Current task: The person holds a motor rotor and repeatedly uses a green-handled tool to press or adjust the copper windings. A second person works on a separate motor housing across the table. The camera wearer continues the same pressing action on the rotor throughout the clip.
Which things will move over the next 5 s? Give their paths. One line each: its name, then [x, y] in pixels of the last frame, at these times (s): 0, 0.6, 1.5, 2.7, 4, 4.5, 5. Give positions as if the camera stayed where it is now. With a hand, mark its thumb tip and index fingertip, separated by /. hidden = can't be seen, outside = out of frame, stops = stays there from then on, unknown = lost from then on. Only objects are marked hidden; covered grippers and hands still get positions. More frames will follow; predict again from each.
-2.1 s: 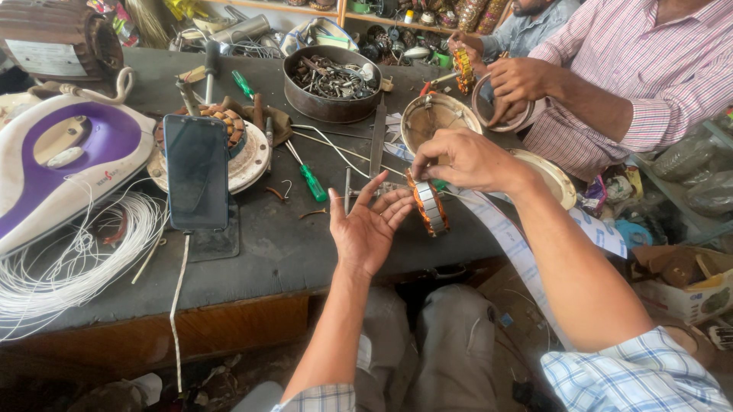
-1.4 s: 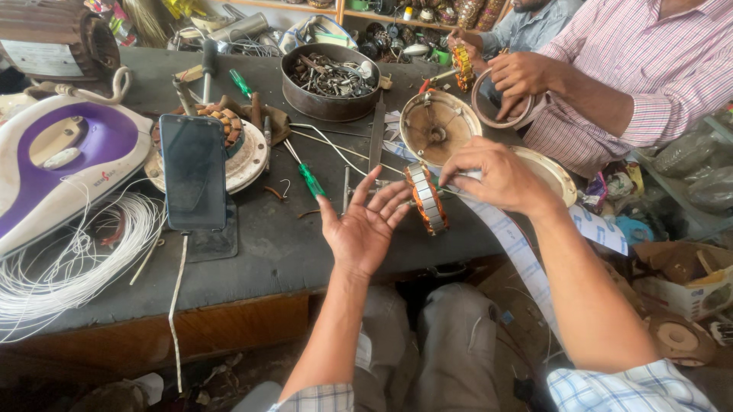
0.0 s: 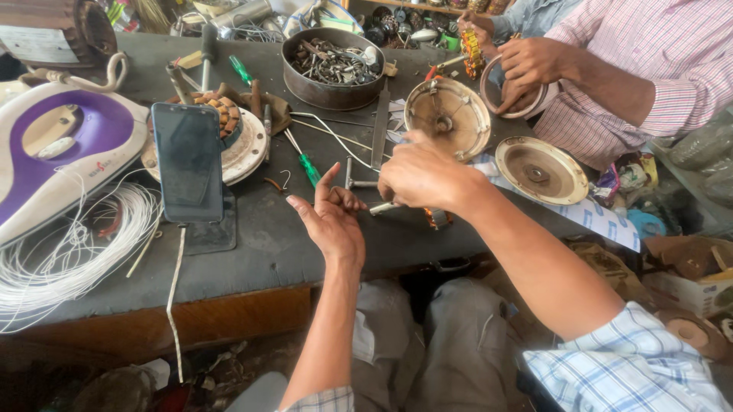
copper-wound motor rotor with shaft: [436, 216] [436, 216] [423, 198] [430, 191] [430, 204] stops
left hand: [287, 201]/[338, 166] [313, 185]/[372, 166] [345, 184]/[387, 157] [339, 210]/[387, 166] [324, 191]/[335, 161] [335, 193]/[331, 170] [318, 190]/[332, 177]
right hand: [396, 201]/[387, 197] [376, 179]/[370, 177] [431, 173]/[427, 162] [450, 190]/[450, 177] [402, 179]/[387, 178] [390, 196]/[381, 187] [394, 200]/[385, 193]

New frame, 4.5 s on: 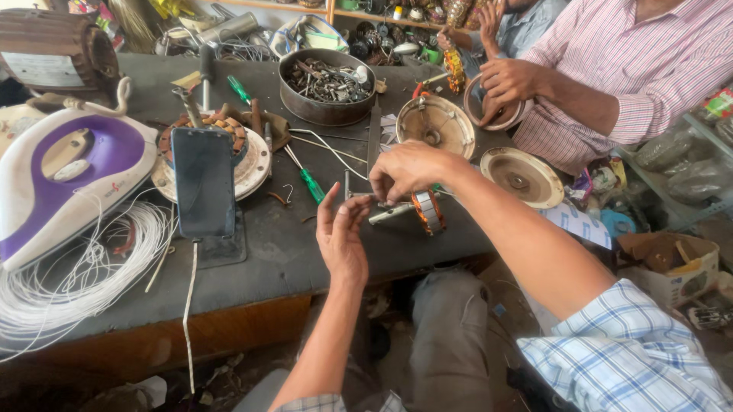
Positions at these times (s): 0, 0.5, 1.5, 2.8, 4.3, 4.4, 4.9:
left hand: [343, 206]/[337, 184] [327, 203]/[339, 190] [397, 202]/[380, 184] [397, 195]/[385, 167] [357, 195]/[358, 180] [377, 203]/[364, 181] [416, 205]/[385, 180]
right hand: [393, 206]/[384, 198] [397, 210]/[387, 203] [383, 181]/[380, 174] [449, 203]/[448, 193] [392, 198]/[384, 194] [390, 193]/[384, 187] [401, 181]/[398, 174]

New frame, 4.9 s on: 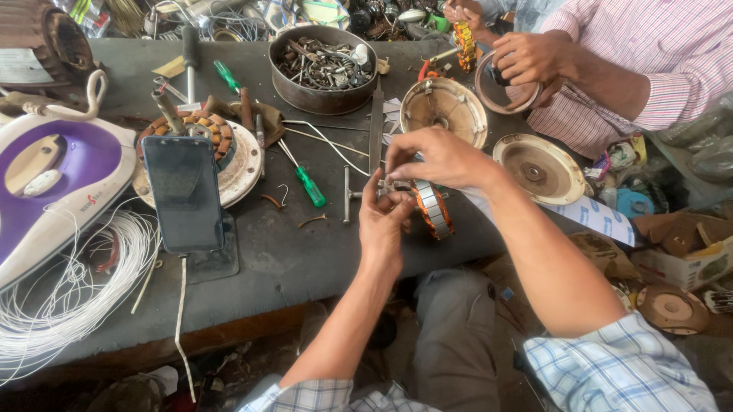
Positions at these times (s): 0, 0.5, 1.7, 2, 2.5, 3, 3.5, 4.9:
left hand: [414, 201]/[380, 171] [404, 189]/[386, 160] [335, 172]/[384, 179] [313, 175]/[358, 161] [395, 196]/[385, 167] [391, 192]/[394, 169] [411, 200]/[394, 173] [322, 167]/[378, 172]
right hand: [396, 177]/[392, 169] [447, 189]/[448, 177] [412, 196]/[410, 183] [396, 201]/[391, 199] [384, 185]/[375, 177] [435, 175]/[428, 173] [458, 189]/[453, 188] [450, 198]/[443, 192]

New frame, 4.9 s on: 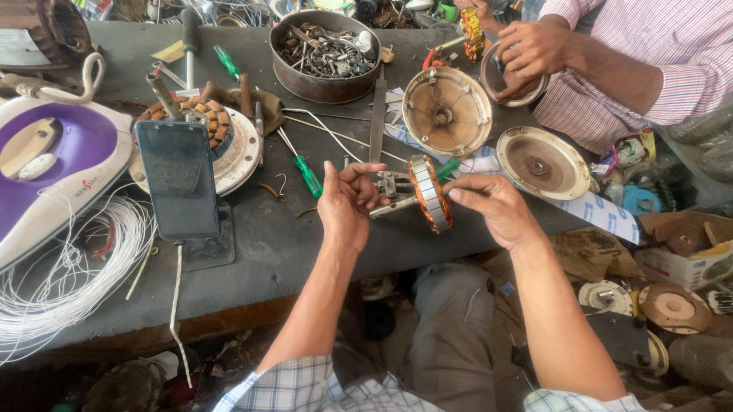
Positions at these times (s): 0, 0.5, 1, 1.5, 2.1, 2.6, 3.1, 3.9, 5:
copper-wound motor rotor with shaft: [429, 195] [430, 195] [435, 217] [435, 217] [427, 200] [429, 197] stops
left hand: [323, 161]/[381, 167] [317, 160]/[372, 175] [289, 168]/[346, 163] [330, 175]/[384, 182] [352, 176]/[391, 168] [410, 198]/[390, 165] [415, 199]/[393, 164] [402, 185]/[392, 161] [374, 173]/[416, 179]
right hand: [454, 195]/[447, 189] [451, 178]/[443, 168] [392, 205]/[386, 204] [366, 187]/[364, 183] [429, 172]/[423, 162] [436, 181]/[431, 167] [446, 184]/[447, 174] [451, 194]/[452, 188] [447, 195]/[450, 184]

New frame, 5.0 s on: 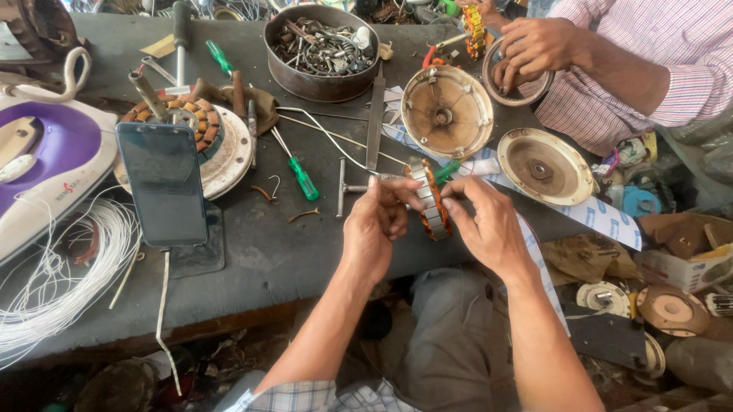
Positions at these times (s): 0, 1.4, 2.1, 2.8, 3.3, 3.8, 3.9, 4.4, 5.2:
copper-wound motor rotor with shaft: [428, 199] [422, 199] [420, 197] [421, 198] [423, 198] [418, 194] [414, 187] [413, 184] [401, 190]
left hand: [371, 178]/[415, 185] [414, 181]/[387, 155] [412, 199]/[392, 152] [398, 222]/[390, 157] [381, 214]/[366, 148] [378, 215]/[364, 157] stops
right hand: [446, 202]/[449, 191] [439, 203]/[440, 186] [439, 202]/[443, 184] [438, 202]/[441, 181] [441, 203]/[446, 183] [417, 198]/[415, 180] [408, 200]/[405, 182] [415, 214]/[401, 187] [396, 190]/[401, 183]

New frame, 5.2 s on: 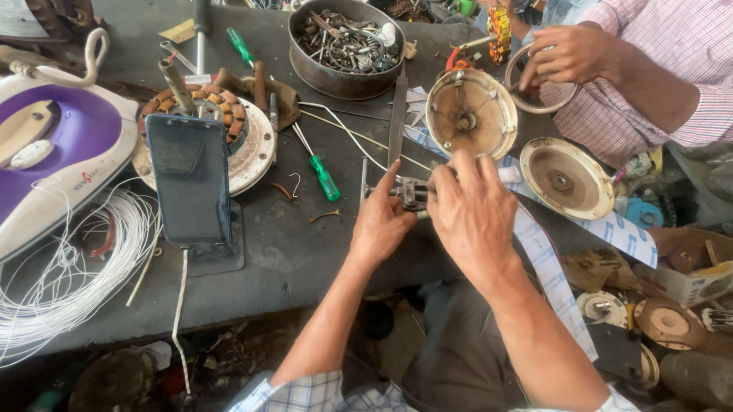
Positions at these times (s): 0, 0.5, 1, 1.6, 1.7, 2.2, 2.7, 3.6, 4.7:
copper-wound motor rotor with shaft: [436, 197] [450, 205] [454, 216] [459, 230] [459, 230] [459, 230] [459, 218] [458, 213] [465, 215]
left hand: [406, 220]/[392, 159] [405, 218]/[390, 158] [405, 217]/[385, 158] [407, 205]/[371, 162] [414, 207]/[369, 167] [430, 212]/[407, 177] [440, 210]/[407, 178] [438, 209]/[416, 175] [420, 228]/[407, 173]
right hand: [432, 197]/[440, 191] [468, 207]/[465, 189] [422, 214]/[425, 212] [417, 212]/[413, 201] [415, 209]/[413, 198] [426, 196]/[423, 188] [463, 189]/[458, 182] [478, 197]/[481, 193] [486, 217]/[487, 208]

